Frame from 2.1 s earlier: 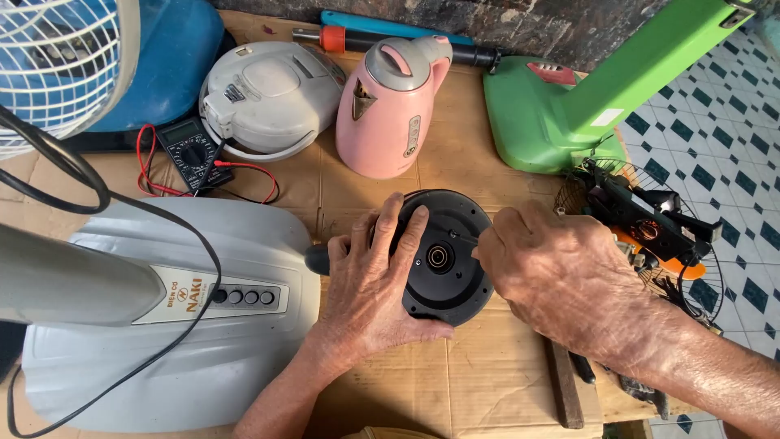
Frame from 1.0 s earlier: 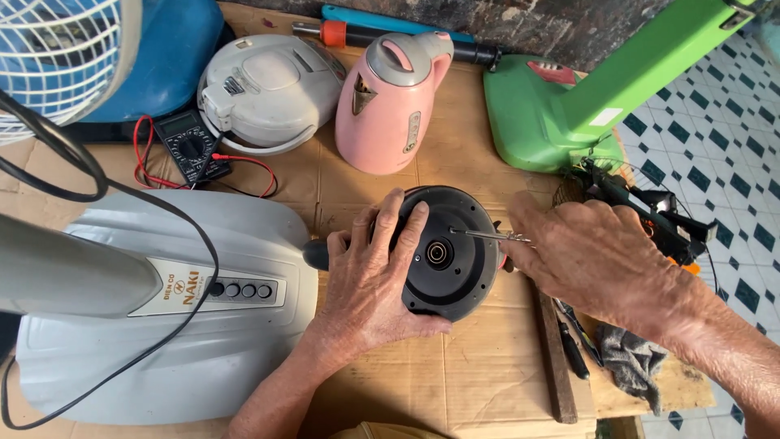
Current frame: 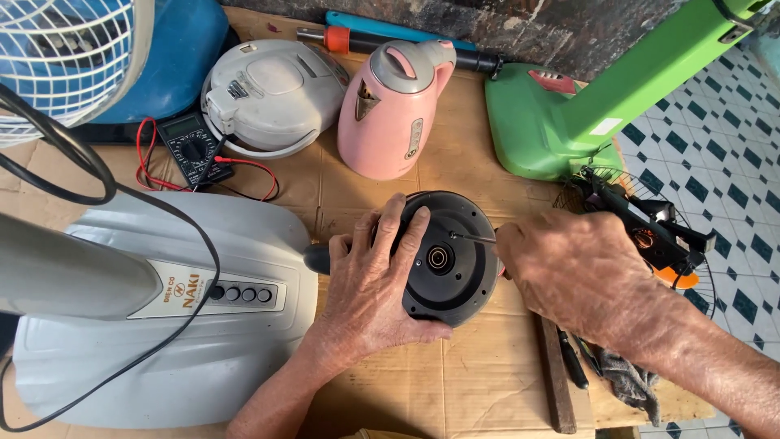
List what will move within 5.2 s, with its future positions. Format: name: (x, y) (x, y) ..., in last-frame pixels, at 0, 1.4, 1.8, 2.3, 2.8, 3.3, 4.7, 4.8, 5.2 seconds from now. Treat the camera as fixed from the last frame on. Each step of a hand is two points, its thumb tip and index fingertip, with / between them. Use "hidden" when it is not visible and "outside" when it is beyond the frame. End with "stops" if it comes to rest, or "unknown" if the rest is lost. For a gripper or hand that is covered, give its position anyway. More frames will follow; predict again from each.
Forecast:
screwdriver with clear handle: (490, 240) (503, 241) (516, 277) (511, 278) (493, 281) (489, 285) (509, 244) stops
right hand: (541, 251)/(537, 260) (525, 241)/(533, 231) (527, 273)/(542, 272) (535, 265)/(537, 276) (525, 260)/(504, 259) (557, 285)/(506, 280) (567, 237)/(527, 239) (563, 228)/(535, 244) (561, 226)/(546, 254)

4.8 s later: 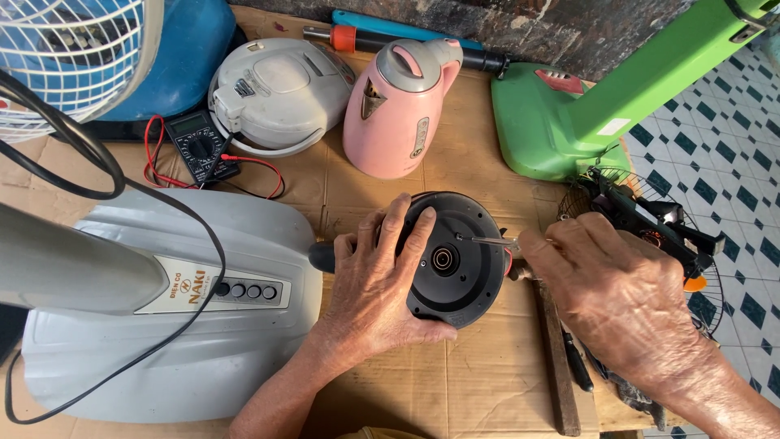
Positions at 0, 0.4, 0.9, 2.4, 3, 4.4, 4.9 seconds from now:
screwdriver with clear handle: (509, 244) (512, 245) (504, 243) (489, 240) (491, 243) (511, 244) (512, 241)
right hand: (569, 230)/(541, 246) (568, 229)/(552, 256) (559, 232)/(533, 243) (555, 222)/(529, 239) (494, 232)/(535, 250) (560, 229)/(548, 239) (511, 248)/(553, 239)

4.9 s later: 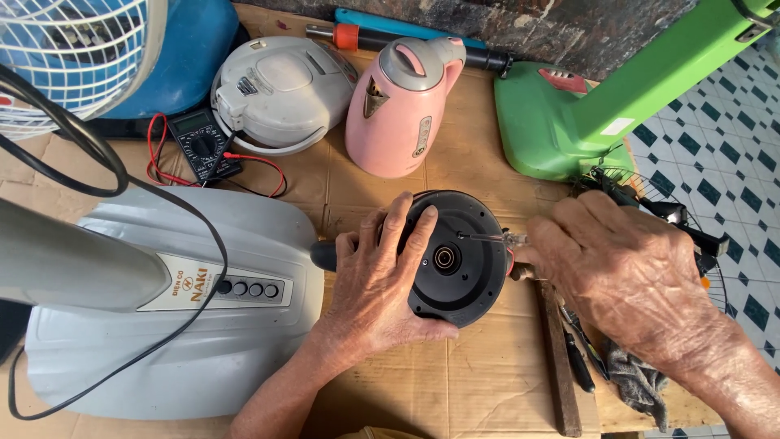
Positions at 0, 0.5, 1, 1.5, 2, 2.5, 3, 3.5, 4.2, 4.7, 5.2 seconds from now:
screwdriver with clear handle: (513, 240) (511, 242) (509, 241) (503, 237) (511, 233) (504, 233) (498, 239) (490, 242) (498, 241) (484, 240) (494, 240)
right hand: (512, 247)/(554, 238) (567, 229)/(533, 228) (519, 247)/(536, 228) (531, 219)/(531, 224) (519, 229)/(555, 235) (560, 210)/(537, 222) (568, 220)/(536, 244) (564, 231)/(529, 244) (543, 220)/(546, 263) (523, 225)/(514, 239) (581, 227)/(540, 249)

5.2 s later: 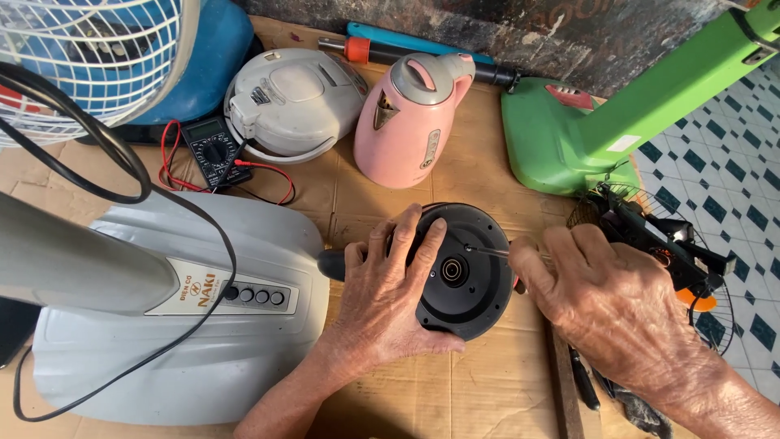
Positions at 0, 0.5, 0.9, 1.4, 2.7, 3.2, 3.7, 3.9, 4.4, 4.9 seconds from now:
screwdriver with clear handle: (502, 252) (485, 248) (513, 249) (509, 253) (519, 257) (507, 252) (497, 254) (495, 251) (495, 246) (508, 252)
right hand: (591, 242)/(549, 262) (510, 235)/(520, 252) (562, 225)/(557, 257) (553, 242)/(545, 257) (522, 270)/(556, 262) (563, 238)/(546, 252) (569, 241)/(539, 262) (542, 239)/(530, 267) (549, 231)/(539, 259) (565, 238)/(538, 250)

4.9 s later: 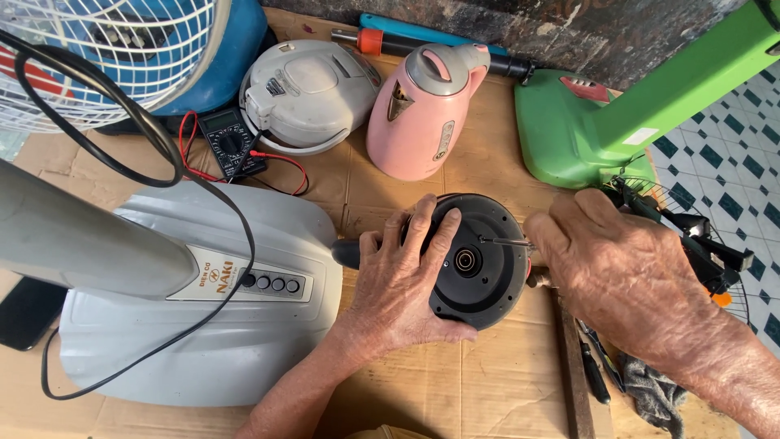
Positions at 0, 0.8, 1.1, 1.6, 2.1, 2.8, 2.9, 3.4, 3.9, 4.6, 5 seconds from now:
screwdriver with clear handle: (522, 243) (514, 237) (518, 244) (512, 238) (514, 238) (513, 243) (508, 239) (508, 236) (519, 240) (504, 238) (526, 238)
right hand: (580, 229)/(553, 241) (568, 218)/(560, 246) (587, 242)/(550, 244) (564, 220)/(550, 248) (571, 224)/(551, 251) (568, 226)/(546, 245) (549, 221)/(549, 250) (571, 218)/(552, 241) (529, 236)/(564, 246) (554, 220)/(549, 256) (546, 224)/(577, 251)

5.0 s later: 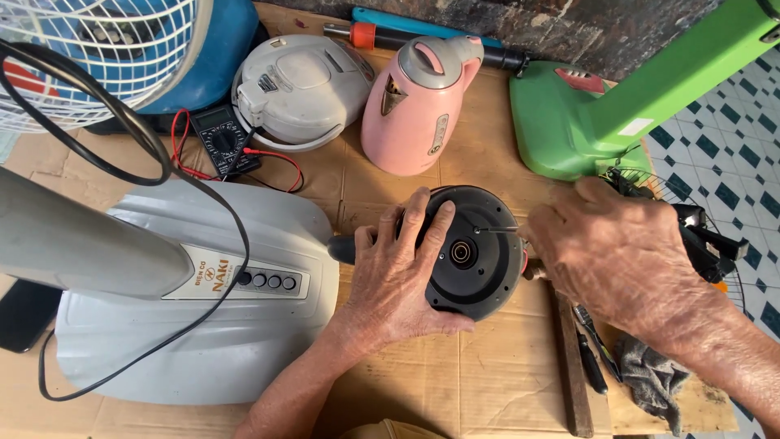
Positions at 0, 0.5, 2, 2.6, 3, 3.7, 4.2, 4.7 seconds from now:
screwdriver with clear handle: (519, 230) (505, 235) (487, 232) (531, 240) (492, 230) (506, 232) (507, 232) (516, 232)
right hand: (540, 216)/(570, 242) (559, 223)/(548, 257) (525, 222)/(523, 255) (529, 251)/(571, 235) (542, 223)/(540, 255) (547, 219)/(547, 253) (562, 229)/(554, 248) (581, 231)/(529, 228)

